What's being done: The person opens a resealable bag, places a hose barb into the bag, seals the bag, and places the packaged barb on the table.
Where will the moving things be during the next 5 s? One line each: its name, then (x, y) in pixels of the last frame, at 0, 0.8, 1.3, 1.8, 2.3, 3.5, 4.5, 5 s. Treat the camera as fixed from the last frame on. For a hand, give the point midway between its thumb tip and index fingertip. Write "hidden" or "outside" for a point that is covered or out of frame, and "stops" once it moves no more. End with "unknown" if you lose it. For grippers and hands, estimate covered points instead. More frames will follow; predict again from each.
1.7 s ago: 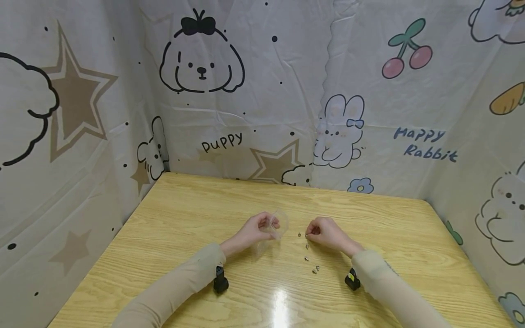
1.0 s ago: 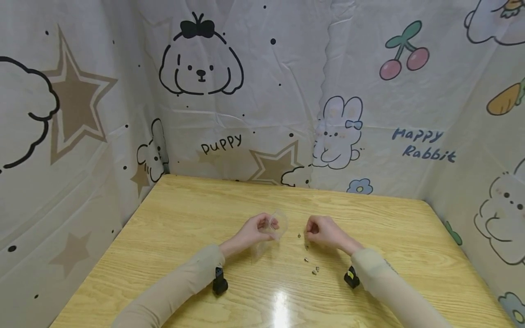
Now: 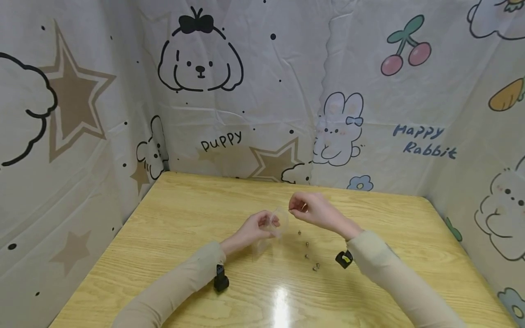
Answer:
small metal hose barb: (299, 232) (299, 232) (299, 232) (299, 233) (300, 231) (291, 212) hidden hidden
right hand: (290, 210) (298, 213) (300, 230) (298, 231) (298, 230) (291, 211) (302, 218) (307, 237)

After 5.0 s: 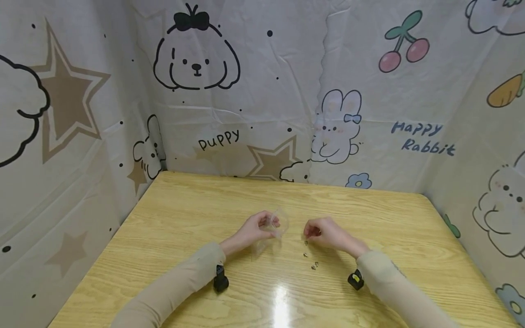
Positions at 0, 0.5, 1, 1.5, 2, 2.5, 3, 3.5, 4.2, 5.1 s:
small metal hose barb: (306, 242) (305, 241) (305, 240) (306, 226) (295, 213) (283, 215) hidden hidden hidden hidden
small metal hose barb: (317, 263) (317, 263) (317, 263) (317, 263) (317, 263) (317, 263) (317, 263) (317, 263) (316, 263) (310, 248)
right hand: (305, 235) (304, 239) (304, 238) (306, 226) (294, 212) (283, 212) (297, 216) (307, 238) (315, 258) (309, 246)

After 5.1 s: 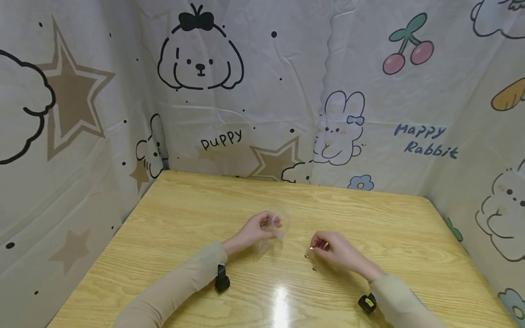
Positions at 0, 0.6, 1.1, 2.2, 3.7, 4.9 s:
small metal hose barb: (312, 249) (296, 216) (288, 213) hidden hidden hidden
small metal hose barb: (314, 269) (314, 269) (314, 269) (314, 269) (290, 216) hidden
right hand: (310, 247) (295, 215) (287, 211) (312, 264) (290, 214) (307, 249)

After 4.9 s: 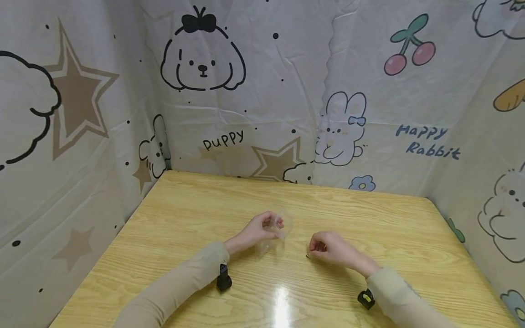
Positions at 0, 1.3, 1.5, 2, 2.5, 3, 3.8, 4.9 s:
small metal hose barb: (308, 256) (305, 223) (300, 218) (289, 217) hidden hidden hidden hidden
left hand: (280, 227) (280, 227) (280, 227) (281, 227) (281, 227) (282, 225) (282, 218) (274, 210)
right hand: (309, 250) (304, 222) (300, 218) (289, 215) (290, 216) (290, 223) (293, 218) (294, 221)

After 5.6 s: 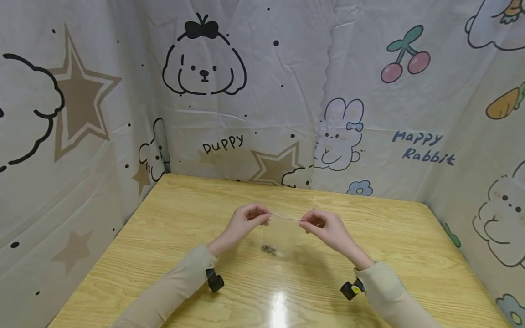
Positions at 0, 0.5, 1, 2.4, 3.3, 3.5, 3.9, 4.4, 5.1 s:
left hand: (270, 214) (269, 213) (270, 212) (279, 216) (281, 216) (279, 215) (277, 213) (276, 212) (272, 208)
right hand: (299, 223) (302, 217) (301, 216) (288, 216) (285, 216) (287, 216) (290, 215) (296, 215) (303, 213)

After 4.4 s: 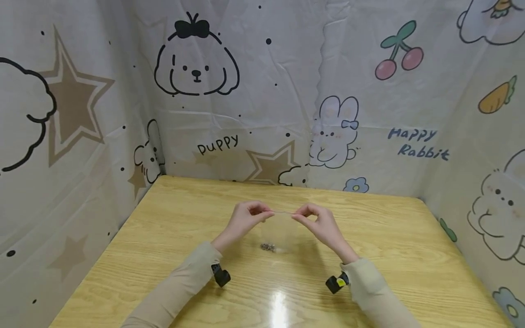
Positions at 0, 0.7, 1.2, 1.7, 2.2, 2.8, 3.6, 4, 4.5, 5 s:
clear resealable plastic bag: (280, 232) (280, 230) (279, 229) (277, 227) (278, 225) (274, 228) (270, 239) (272, 242) (275, 239) (278, 237)
left hand: (272, 212) (269, 209) (267, 209) (271, 209) (270, 206) (270, 204) (261, 210) (261, 215) (264, 212) (266, 213)
right hand: (293, 215) (299, 212) (298, 212) (288, 222) (288, 224) (281, 237) (283, 255) (285, 260) (288, 259) (293, 256)

